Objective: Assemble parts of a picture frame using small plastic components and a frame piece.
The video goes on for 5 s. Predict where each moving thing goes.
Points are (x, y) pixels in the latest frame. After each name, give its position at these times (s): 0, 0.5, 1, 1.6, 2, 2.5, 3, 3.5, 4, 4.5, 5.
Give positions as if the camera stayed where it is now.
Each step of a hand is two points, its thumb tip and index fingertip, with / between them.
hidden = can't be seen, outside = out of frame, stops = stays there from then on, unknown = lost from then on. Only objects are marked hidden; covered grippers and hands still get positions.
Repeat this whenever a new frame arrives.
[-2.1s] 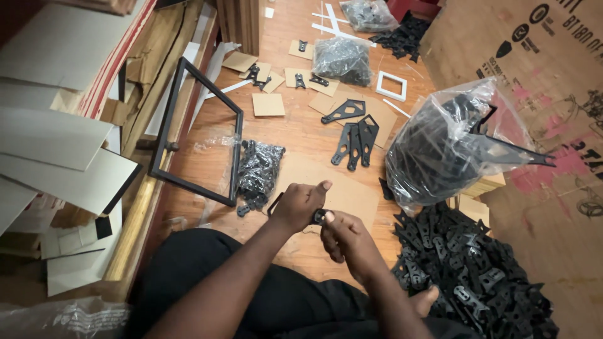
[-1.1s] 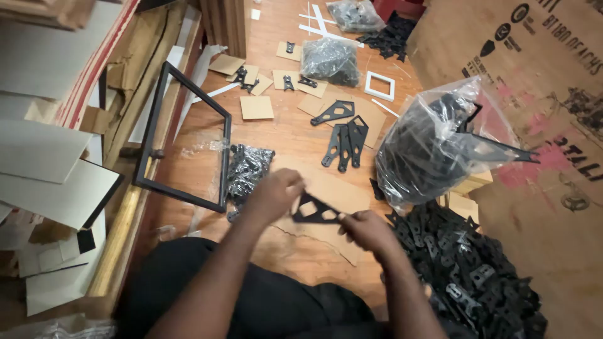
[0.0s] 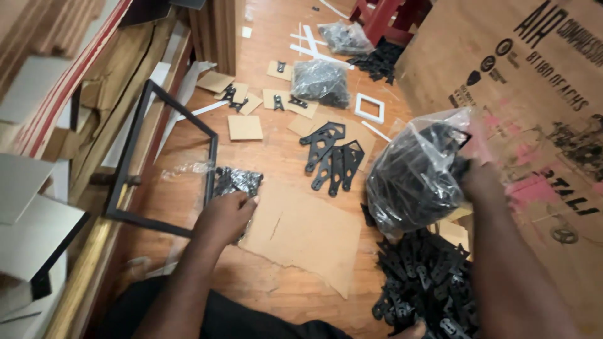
black triangular plastic stand leg: (460, 171) (259, 246) (237, 224) (254, 237) (277, 253) (290, 250) (299, 249) (303, 254) (301, 250) (279, 253) (298, 268)
small black plastic hinge clip: hidden hidden hidden (311, 227) (341, 241) (318, 265) (316, 267) (315, 274) (314, 268) (317, 287) (312, 298)
left hand: (258, 197)/(246, 208) (257, 173)/(282, 198) (251, 177)/(255, 182) (268, 199)/(273, 202) (307, 215)/(292, 238) (310, 215)/(292, 240) (308, 213)/(294, 236) (311, 218)/(296, 246) (307, 216)/(295, 238) (320, 234)/(296, 252) (321, 236)/(302, 255)
right hand: (468, 178)/(476, 161) (295, 226)/(256, 221) (236, 238)/(238, 224) (322, 224)/(319, 218) (343, 223)/(342, 241) (322, 239)/(320, 254) (325, 233)/(318, 260) (322, 240)/(322, 268) (321, 238)/(313, 263) (302, 258)/(319, 281) (312, 260)/(321, 285)

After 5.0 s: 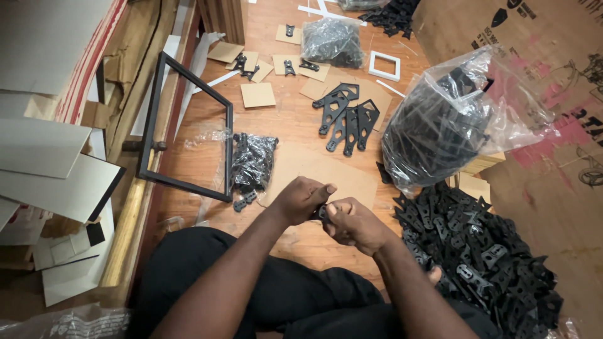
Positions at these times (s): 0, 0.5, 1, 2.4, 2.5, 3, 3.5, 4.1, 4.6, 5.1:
black triangular plastic stand leg: (314, 213) (298, 200) (328, 180) (350, 130) stops
black triangular plastic stand leg: hidden hidden hidden (467, 132) (474, 129) (296, 163) (274, 149) (288, 172) (317, 195) (331, 201)
small black plastic hinge clip: (322, 213) (332, 209) (357, 193) (334, 151) stops
small black plastic hinge clip: hidden hidden hidden hidden hidden hidden hidden hidden (377, 184) (355, 194)
left hand: (335, 188)/(318, 209) (334, 184)/(318, 199) (315, 170)/(309, 166) (296, 162)/(291, 166) (296, 162)/(291, 167) (302, 149)/(306, 152) (281, 140)/(279, 149) (294, 153)/(296, 160) (325, 162)/(318, 188) (336, 172)/(321, 194)
right hand: (328, 208)/(337, 231) (323, 215)/(339, 230) (354, 192)/(351, 196) (474, 139)/(479, 144) (493, 130)/(494, 134) (315, 169)/(305, 171) (255, 214)/(248, 204) (267, 225)/(261, 217) (386, 185)/(375, 178) (357, 190)/(358, 205)

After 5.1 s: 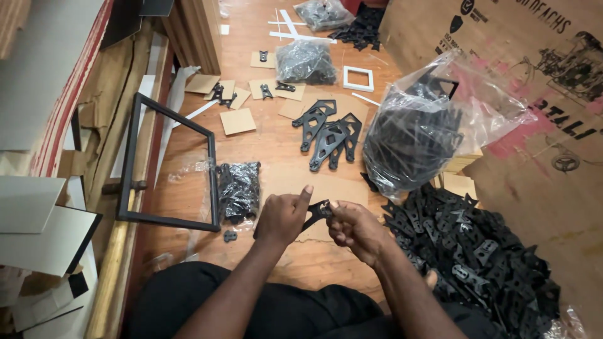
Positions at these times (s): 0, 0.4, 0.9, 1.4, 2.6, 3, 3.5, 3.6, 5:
black triangular plastic stand leg: (303, 218) (311, 219) (316, 227) (311, 224) (292, 229) (322, 144) (316, 142) stops
small black plastic hinge clip: (326, 208) (327, 209) (326, 216) (326, 217) (320, 227) (334, 172) (303, 165) stops
large clear bag of black stand legs: (415, 132) (415, 132) (415, 132) (415, 132) (415, 132) (415, 132) (413, 133) (416, 136) (398, 131)
left hand: (310, 187)/(300, 210) (313, 190)/(306, 211) (316, 195)/(308, 221) (313, 193)/(304, 217) (323, 208)/(305, 218) (305, 189)/(303, 175) (284, 173)/(282, 170) (281, 173)/(280, 170) (222, 151)/(225, 155)
right hand: (332, 202)/(335, 217) (334, 200)/(334, 220) (336, 207)/(329, 225) (341, 210)/(333, 228) (321, 226)/(330, 246) (343, 164)/(334, 174) (478, 92)/(474, 91) (468, 109)/(463, 101) (262, 208)/(257, 205)

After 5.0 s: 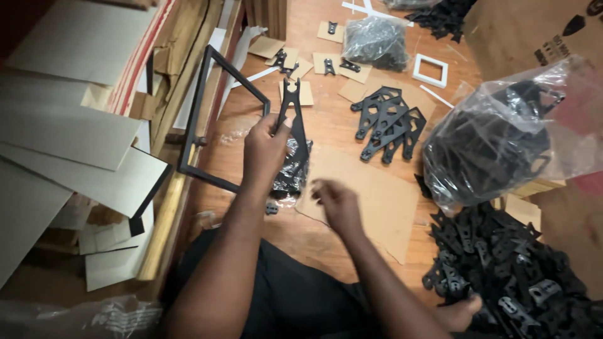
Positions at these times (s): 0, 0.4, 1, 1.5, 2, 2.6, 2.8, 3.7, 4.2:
black triangular plastic stand leg: (292, 137) (309, 168) (345, 190) (355, 195) (351, 198) (359, 213) (360, 210) (365, 216) (346, 198)
small black plastic hinge clip: hidden hidden (401, 204) (390, 189) (379, 195) (366, 213) (362, 209) (366, 214) (369, 213)
left hand: (295, 123)/(294, 128) (313, 149)/(312, 151) (353, 167)/(347, 171) (367, 174)/(348, 189) (369, 173)/(347, 193) (372, 179)/(359, 203) (361, 170)/(351, 206) (369, 176)/(359, 211) (376, 176)/(357, 198)
right hand: (316, 190)/(310, 185) (273, 227)/(272, 217) (409, 203)/(401, 203) (396, 189)/(392, 193) (389, 197)/(387, 202) (374, 214)/(377, 228) (370, 205)/(366, 224) (380, 204)/(371, 229) (381, 207)/(378, 234)

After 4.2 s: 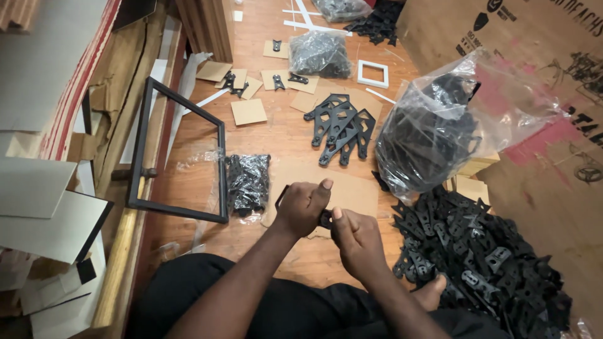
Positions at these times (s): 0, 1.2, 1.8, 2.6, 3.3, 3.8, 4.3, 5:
black triangular plastic stand leg: (301, 207) (289, 216) (350, 160) (339, 122) stops
black triangular plastic stand leg: hidden hidden hidden (461, 124) (319, 172) (265, 170) (262, 170) (277, 182)
small black plastic hinge clip: (327, 218) (337, 227) (365, 199) hidden hidden hidden hidden hidden
left hand: (329, 182)/(317, 205) (334, 209)/(320, 213) (311, 173)/(306, 171) (304, 166)/(301, 166) (302, 157)/(315, 166) (273, 142)/(274, 139) (252, 138)/(272, 128) (265, 138)/(283, 141)
right hand: (336, 210)/(340, 237) (328, 228)/(338, 243) (368, 185)/(359, 197) (457, 145)/(466, 131) (338, 179)/(334, 189) (265, 220)/(262, 215) (250, 212)/(249, 210) (281, 223)/(283, 211)

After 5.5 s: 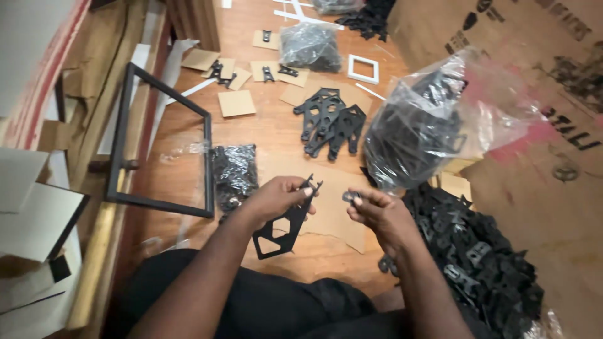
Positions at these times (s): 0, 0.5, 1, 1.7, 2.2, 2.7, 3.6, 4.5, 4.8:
black triangular plastic stand leg: (285, 221) (304, 222) (303, 217) (287, 216) (285, 215) (313, 192) (324, 116) stops
black triangular plastic stand leg: hidden hidden hidden hidden hidden hidden (448, 136) (283, 160) (250, 143)
small black plastic hinge clip: (350, 197) (330, 200) (331, 208) (325, 221) (328, 225) (341, 207) hidden hidden hidden
left hand: (310, 190)/(317, 196) (321, 184)/(306, 211) (325, 190)/(308, 212) (326, 207)/(320, 212) (330, 211)/(309, 220) (308, 175)/(305, 172) (298, 171)/(295, 171) (283, 150)/(286, 150) (249, 135)/(250, 137)
right hand: (358, 201)/(351, 192) (340, 200)/(341, 213) (336, 204)/(337, 217) (320, 221)/(340, 238) (320, 223)/(334, 243) (340, 200)/(340, 216) (450, 137)/(450, 129) (309, 184)/(304, 175) (291, 205)/(282, 204)

